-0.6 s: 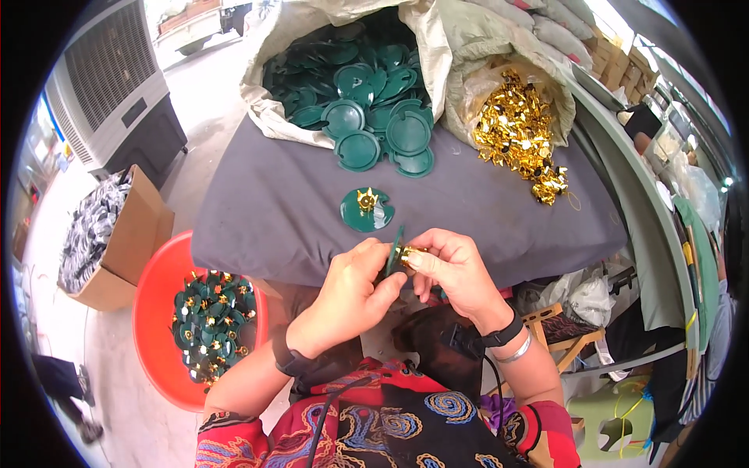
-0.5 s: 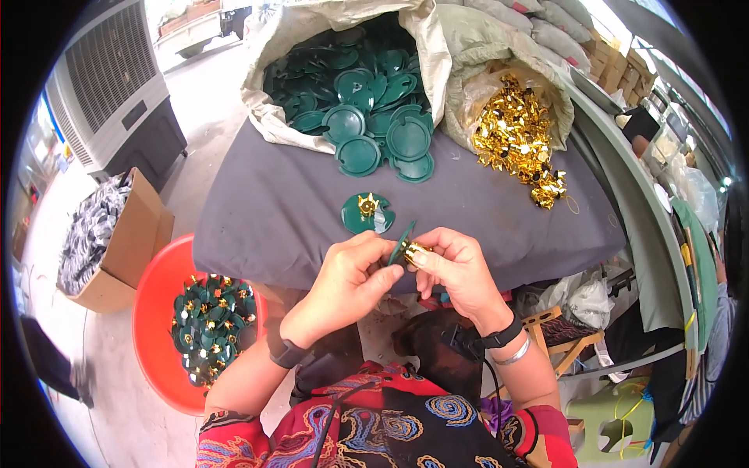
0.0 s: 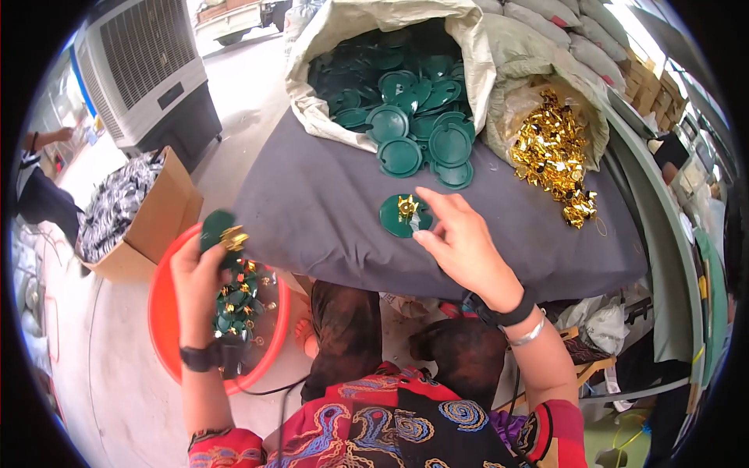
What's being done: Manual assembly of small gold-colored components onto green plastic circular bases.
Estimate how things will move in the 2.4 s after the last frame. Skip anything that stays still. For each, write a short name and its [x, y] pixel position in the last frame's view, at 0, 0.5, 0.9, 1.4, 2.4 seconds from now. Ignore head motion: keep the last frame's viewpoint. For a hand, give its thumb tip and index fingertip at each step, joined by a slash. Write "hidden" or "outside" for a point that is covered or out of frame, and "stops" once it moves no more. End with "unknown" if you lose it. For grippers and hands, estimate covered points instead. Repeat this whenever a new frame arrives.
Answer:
green plastic disc with gold component: [405, 215] [411, 210] [425, 246] [453, 261] [637, 298]
left hand: [220, 247]/[224, 236] [359, 228]/[351, 200] [422, 267]/[432, 261] [441, 285]/[436, 275] [455, 235]/[461, 227]
right hand: [420, 235]/[421, 195] [425, 214]/[418, 193] [439, 263]/[436, 236] [452, 273]/[452, 252] [643, 317]/[638, 296]

